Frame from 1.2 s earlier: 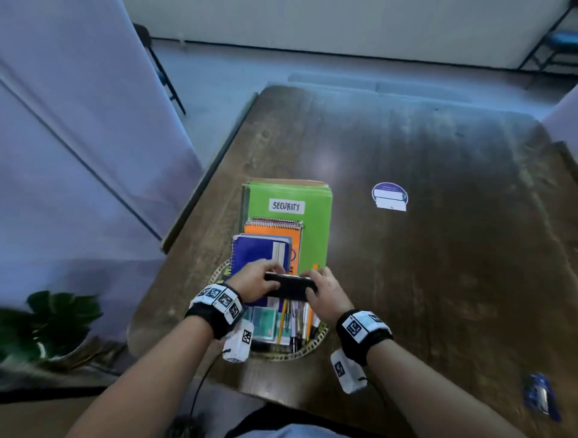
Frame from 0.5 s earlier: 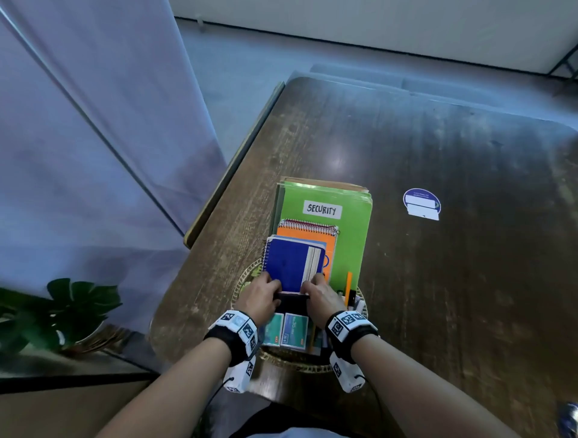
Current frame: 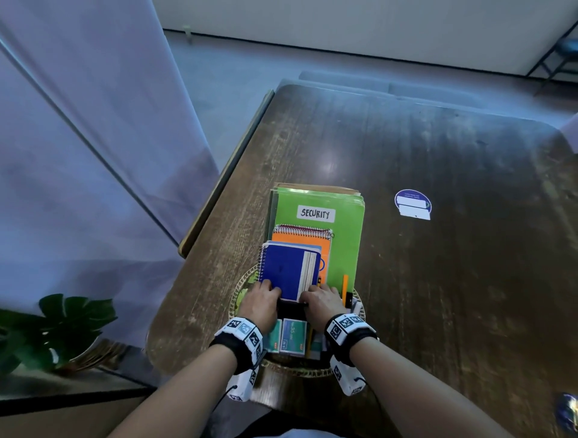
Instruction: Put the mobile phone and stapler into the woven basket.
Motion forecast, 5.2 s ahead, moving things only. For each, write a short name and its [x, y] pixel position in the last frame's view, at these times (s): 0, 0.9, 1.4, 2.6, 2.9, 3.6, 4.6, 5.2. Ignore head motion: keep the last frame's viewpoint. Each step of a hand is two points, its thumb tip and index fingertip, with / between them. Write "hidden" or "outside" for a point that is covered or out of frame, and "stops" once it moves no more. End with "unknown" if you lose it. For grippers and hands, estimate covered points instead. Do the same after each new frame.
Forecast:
small blue stapler: [568, 413] [568, 413] [569, 409] [476, 371] [425, 339] [295, 325] [283, 338] [281, 335]
left hand: [273, 304]/[276, 295] [461, 343]/[460, 341] [554, 398]/[549, 397] [471, 377]/[476, 363] [419, 344]/[421, 324] [291, 335]/[290, 316] [281, 295]/[269, 304] [247, 289]/[243, 278]
right hand: [307, 303]/[301, 298] [489, 351]/[484, 348] [570, 420]/outside [492, 390]/[485, 355] [433, 354]/[429, 327] [298, 338]/[301, 312] [295, 320]/[304, 300] [352, 324]/[352, 325]

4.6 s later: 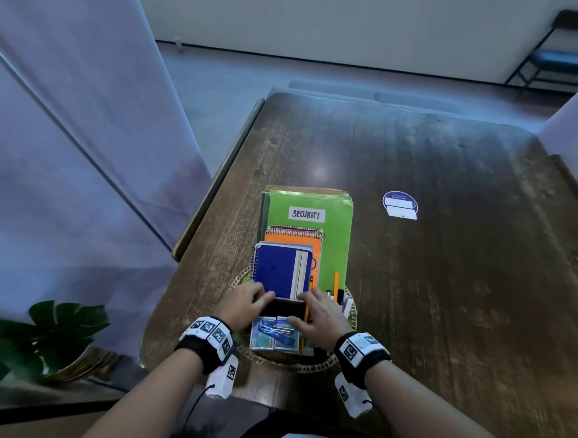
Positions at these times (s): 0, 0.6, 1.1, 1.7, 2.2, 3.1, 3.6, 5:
black mobile phone: [284, 308] [280, 309] [279, 311] [290, 310] [331, 274] [403, 208] [415, 196] [400, 203]
small blue stapler: [276, 334] [275, 334] [276, 336] [288, 336] [333, 296] [411, 223] [423, 208] [406, 214]
woven basket of notebooks and stationery: [291, 315] [289, 317] [287, 320] [300, 316] [343, 285] [416, 216] [424, 204] [408, 210]
left hand: [273, 293]/[262, 302] [240, 289]/[237, 279] [237, 295]/[240, 287] [245, 295]/[252, 290] [296, 257]/[296, 255] [363, 199]/[368, 202] [383, 184]/[385, 187] [372, 191]/[371, 186]
right hand: [288, 317]/[296, 297] [344, 320]/[344, 321] [344, 321]/[344, 315] [361, 322]/[357, 314] [396, 288]/[391, 282] [473, 215]/[466, 220] [474, 201]/[471, 204] [457, 211]/[456, 209]

